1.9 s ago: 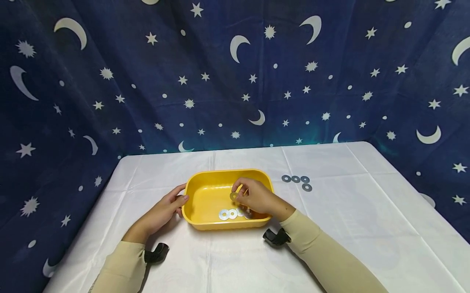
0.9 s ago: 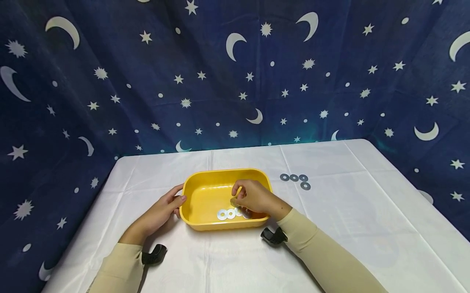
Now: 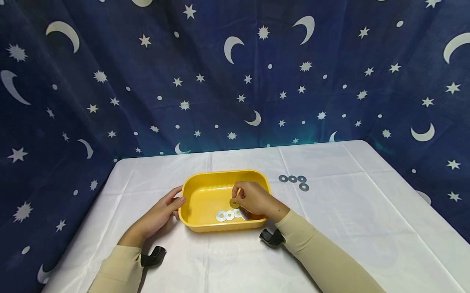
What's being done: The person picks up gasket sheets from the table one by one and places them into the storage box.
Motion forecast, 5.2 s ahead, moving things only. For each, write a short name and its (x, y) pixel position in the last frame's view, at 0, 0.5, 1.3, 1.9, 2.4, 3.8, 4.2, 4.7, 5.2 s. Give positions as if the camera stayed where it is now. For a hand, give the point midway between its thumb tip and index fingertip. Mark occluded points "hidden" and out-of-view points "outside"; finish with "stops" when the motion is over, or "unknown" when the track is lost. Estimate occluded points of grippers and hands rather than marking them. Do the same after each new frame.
right hand: (234, 202) (236, 202) (234, 201) (237, 189) (252, 194) (296, 182) (303, 184) (306, 186) (306, 189)

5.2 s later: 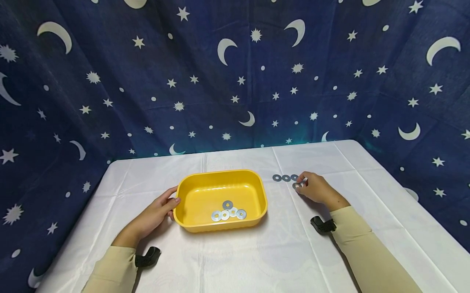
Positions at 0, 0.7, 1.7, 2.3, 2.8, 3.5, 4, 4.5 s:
gray metal washer: (297, 186) (296, 188) (284, 189) (274, 192) (268, 194) (247, 197) (237, 199) (234, 202)
right hand: (299, 187) (299, 188) (287, 187) (278, 191) (271, 193) (250, 196) (238, 198) (234, 202)

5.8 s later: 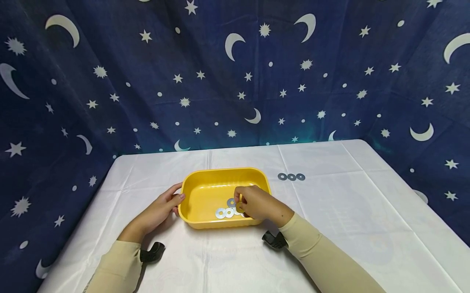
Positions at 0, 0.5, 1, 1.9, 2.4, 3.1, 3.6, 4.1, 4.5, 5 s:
right hand: (240, 207) (241, 206) (243, 200) (244, 186) (264, 173) (278, 173) (287, 175) (288, 177) (289, 178) (293, 177)

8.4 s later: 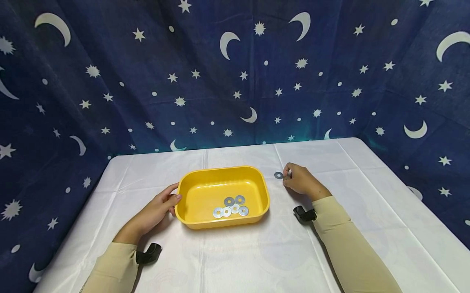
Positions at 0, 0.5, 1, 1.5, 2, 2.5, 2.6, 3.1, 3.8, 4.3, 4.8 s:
gray metal washer: (287, 175) (280, 176) (274, 176) (269, 175) (263, 176) (259, 179) (257, 180) (249, 188) (232, 196) (224, 198) (221, 201)
right hand: (287, 180) (281, 178) (274, 175) (269, 172) (264, 173) (259, 176) (258, 177) (248, 185) (231, 195) (223, 198) (219, 200)

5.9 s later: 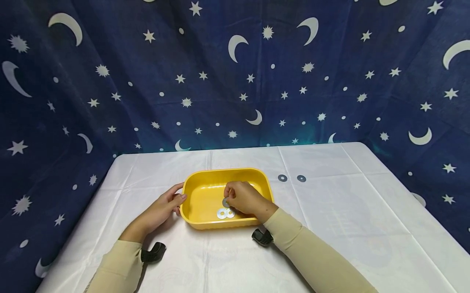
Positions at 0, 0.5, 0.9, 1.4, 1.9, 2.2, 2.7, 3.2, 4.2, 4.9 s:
gray metal washer: (282, 178) (282, 178) (282, 178) hidden hidden hidden (284, 176) (284, 181) (265, 176) (235, 191)
right hand: (228, 201) (226, 199) (231, 183) (253, 174) (277, 170) (281, 175) (283, 179) (285, 183) (267, 177) (236, 191)

